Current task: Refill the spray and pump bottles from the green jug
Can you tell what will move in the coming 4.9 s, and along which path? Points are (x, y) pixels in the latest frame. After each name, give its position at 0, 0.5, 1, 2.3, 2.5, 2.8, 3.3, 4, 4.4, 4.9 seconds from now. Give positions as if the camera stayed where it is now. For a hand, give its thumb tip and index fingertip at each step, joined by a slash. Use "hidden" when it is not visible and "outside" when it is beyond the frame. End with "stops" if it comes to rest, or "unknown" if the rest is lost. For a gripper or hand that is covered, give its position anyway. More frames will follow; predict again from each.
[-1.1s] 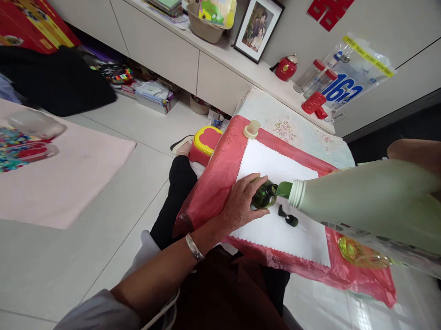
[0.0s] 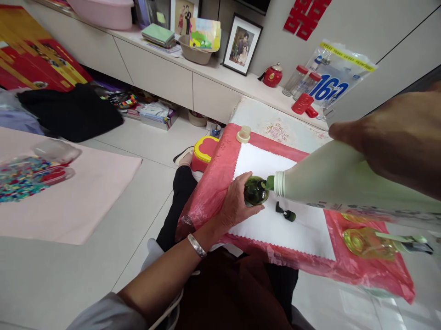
dark green pump head: (287, 214) (287, 214) (287, 214) (287, 214) (287, 214) (287, 214) (306, 199) (303, 170) (282, 173) (270, 178)

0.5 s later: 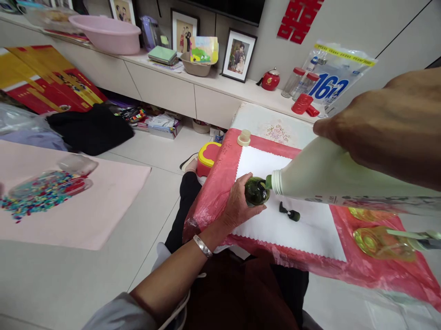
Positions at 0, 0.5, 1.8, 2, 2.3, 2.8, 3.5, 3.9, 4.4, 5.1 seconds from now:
dark green pump head: (291, 214) (291, 214) (291, 214) (291, 214) (291, 214) (306, 197) (299, 167) (280, 172) (269, 178) (269, 180)
left hand: (265, 207)/(250, 175) (264, 207)/(248, 175) (260, 203)/(248, 176) (261, 204)/(248, 175) (264, 206)/(247, 176) (263, 207)/(248, 176) (265, 208)/(251, 176) (266, 208)/(252, 175) (265, 207)/(251, 174) (245, 197)/(263, 177)

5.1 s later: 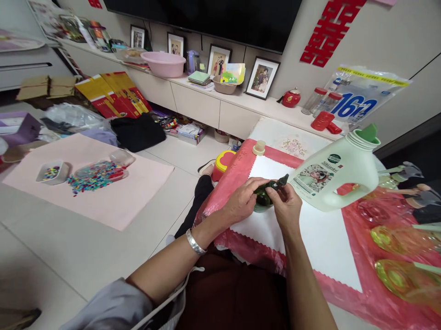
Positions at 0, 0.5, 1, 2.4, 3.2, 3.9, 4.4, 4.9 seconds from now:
round dark green bottle: (263, 198) (263, 196) (263, 194) (263, 194) (259, 195) (333, 216) (356, 235) (354, 235)
dark green pump head: (276, 185) (276, 185) (276, 186) (276, 183) (271, 184) (372, 215) (393, 236) (397, 238)
left hand: (253, 198)/(271, 181) (261, 201)/(270, 180) (271, 200)/(270, 179) (271, 202)/(267, 178) (265, 201)/(263, 179) (260, 211)/(265, 200) (259, 218)/(266, 210) (259, 218)/(266, 210)
right hand: (268, 187)/(271, 184) (268, 190)/(271, 184) (267, 189)/(271, 183) (266, 189)/(287, 168) (265, 187)/(275, 173) (358, 212)/(362, 214) (381, 228)/(388, 235) (378, 236)/(399, 237)

